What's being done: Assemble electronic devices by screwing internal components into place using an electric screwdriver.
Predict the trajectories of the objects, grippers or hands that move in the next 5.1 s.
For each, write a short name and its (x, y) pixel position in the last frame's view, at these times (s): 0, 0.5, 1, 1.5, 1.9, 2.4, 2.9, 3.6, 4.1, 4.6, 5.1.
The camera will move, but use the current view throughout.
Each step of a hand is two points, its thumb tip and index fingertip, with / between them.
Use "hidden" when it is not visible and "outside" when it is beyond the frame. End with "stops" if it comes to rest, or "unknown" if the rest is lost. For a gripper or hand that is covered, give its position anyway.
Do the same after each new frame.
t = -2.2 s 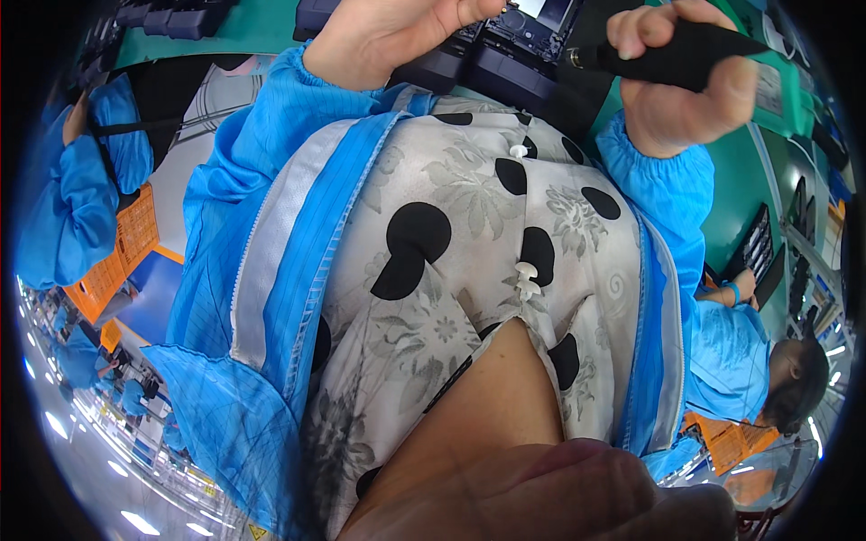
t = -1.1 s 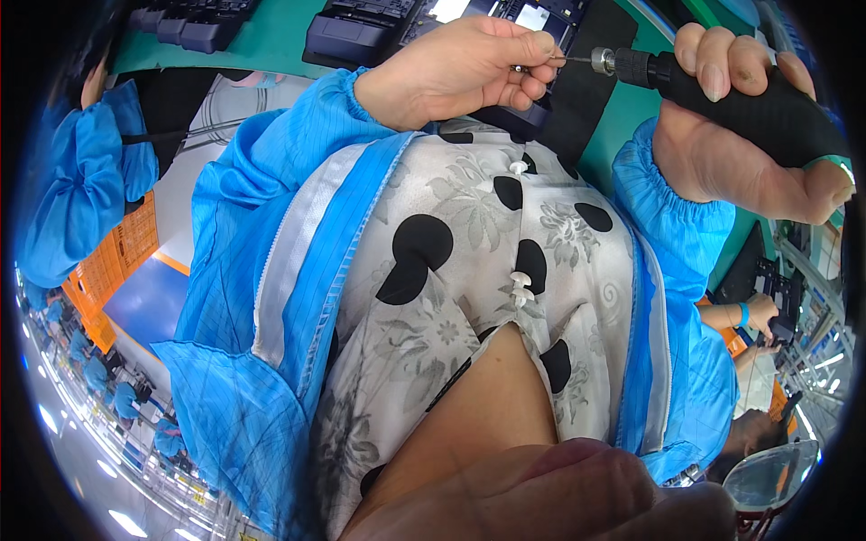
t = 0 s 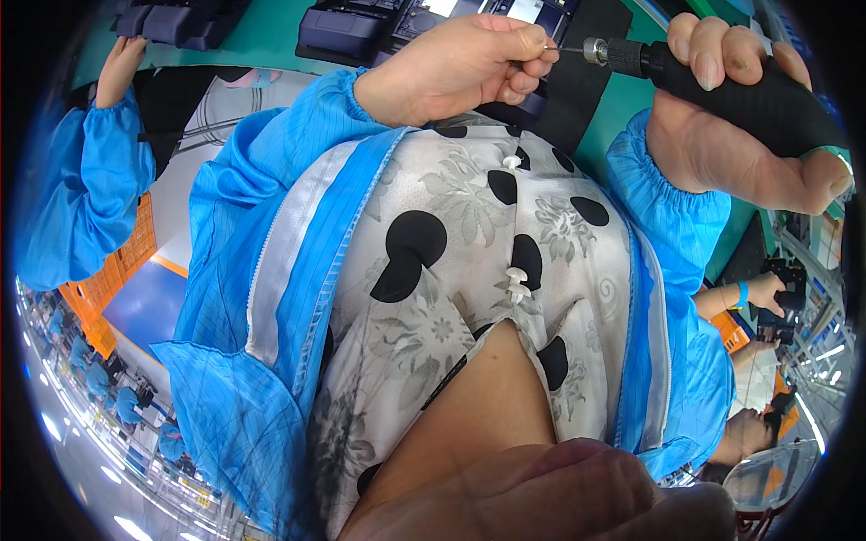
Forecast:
black and green electric screwdriver: (744, 95) (732, 96) (740, 99) (725, 100) (720, 99) (716, 103) (718, 103) (710, 65) (646, 60) (624, 57) (644, 44)
left hand: (548, 35)/(550, 67) (518, 15)/(542, 33) (544, 31)/(553, 63) (542, 39)/(548, 71) (537, 40)/(543, 72) (534, 44)/(538, 74) (533, 42)/(537, 72) (486, 4)/(508, 13) outside outside outside/(499, 17)
right hand: (838, 223)/(793, 73) (834, 216)/(788, 76) (831, 228)/(783, 79) (823, 224)/(773, 80) (815, 226)/(770, 88) (813, 229)/(764, 90) (817, 234)/(769, 92) (825, 183)/(753, 33) (710, 73)/(642, 13) (684, 67)/(623, 15) (717, 75)/outside

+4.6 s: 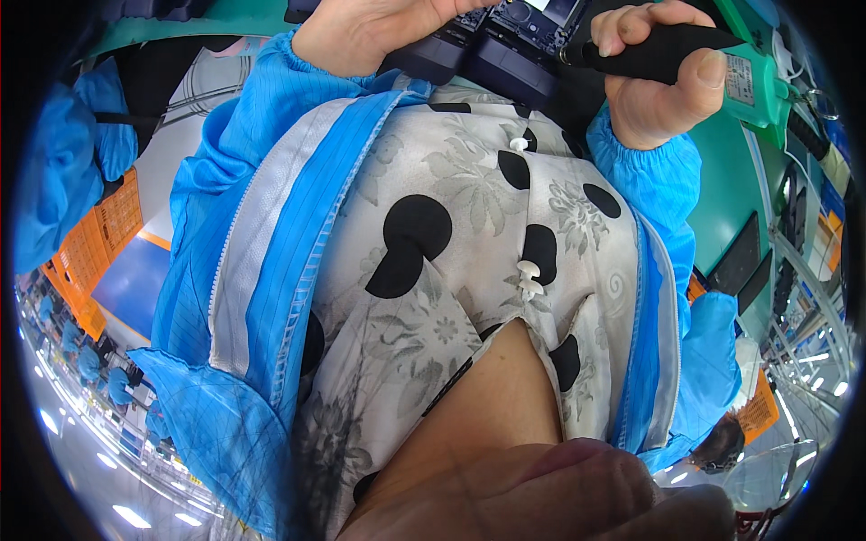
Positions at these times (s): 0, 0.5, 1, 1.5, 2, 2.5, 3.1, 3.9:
black and green electric screwdriver: (670, 54) (693, 45) (778, 63) (777, 64) (779, 71) (778, 69) outside outside
left hand: outside outside outside/(544, 11) outside/(541, 17) outside/(542, 16) outside outside outside
right hand: (736, 82)/(672, 9) (765, 97)/outside unknown

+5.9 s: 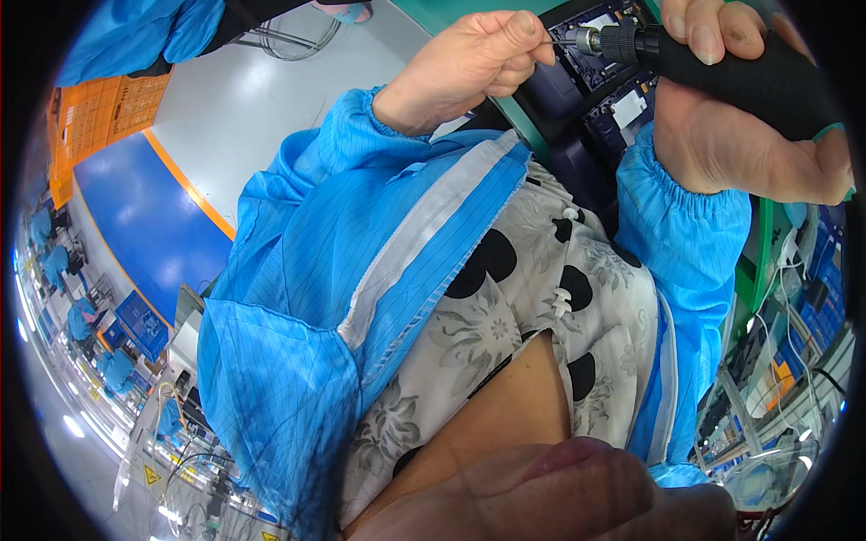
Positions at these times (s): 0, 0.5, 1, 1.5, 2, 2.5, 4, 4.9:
black and green electric screwdriver: (744, 73) (742, 83) (727, 95) (693, 75) (684, 81) (696, 108) (784, 363) (790, 341)
left hand: (528, 15)/(541, 59) (529, 16)/(538, 68) outside/(484, 14) (572, 31)/(524, 7) (574, 37)/(527, 11) (561, 50)/(536, 29) (750, 81)/(761, 60) (591, 118)/(625, 75)
right hand: (833, 193)/(775, 51) (831, 201)/(777, 63) (807, 173)/(743, 49) (747, 95)/(698, 31) (741, 100)/(690, 40) (693, 91)/(680, 53) (792, 391)/(807, 355) (802, 379)/(818, 334)

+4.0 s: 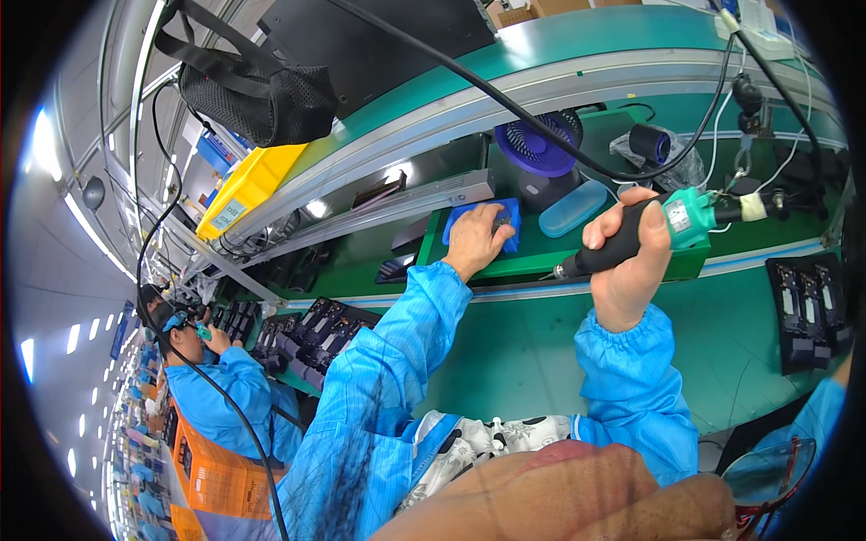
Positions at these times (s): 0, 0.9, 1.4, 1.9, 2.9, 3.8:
black and green electric screwdriver: (629, 237) (630, 225) hidden hidden (664, 249) (515, 327)
left hand: (512, 230)/(501, 211) (516, 361)/(504, 321) (528, 350)/(503, 311) (524, 347)/(501, 310) (522, 344)/(503, 311) (498, 386)/(467, 275)
right hand: (654, 205)/(628, 196) (660, 181)/(620, 180) unknown

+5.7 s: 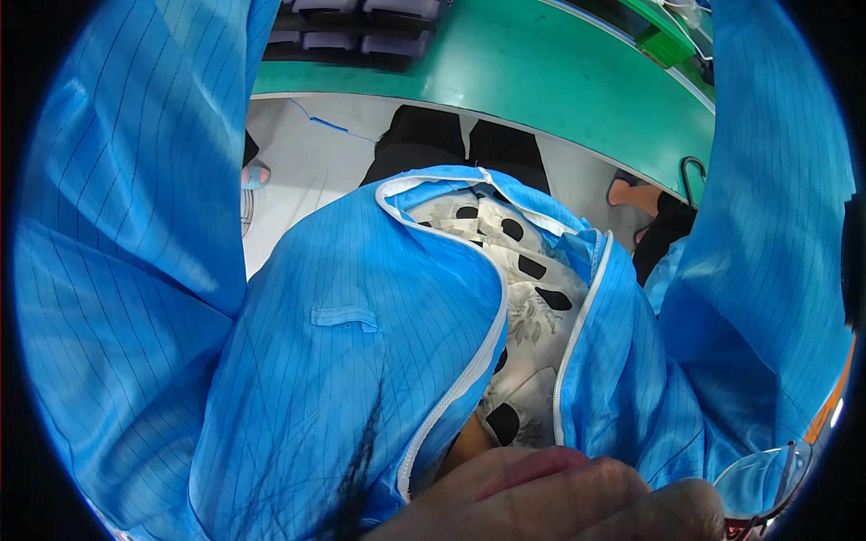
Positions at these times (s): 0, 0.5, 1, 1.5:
black and green electric screwdriver: hidden hidden outside (569, 85)
stack of dark purple device housings: (355, 27) (355, 27) (355, 27) (386, 58)

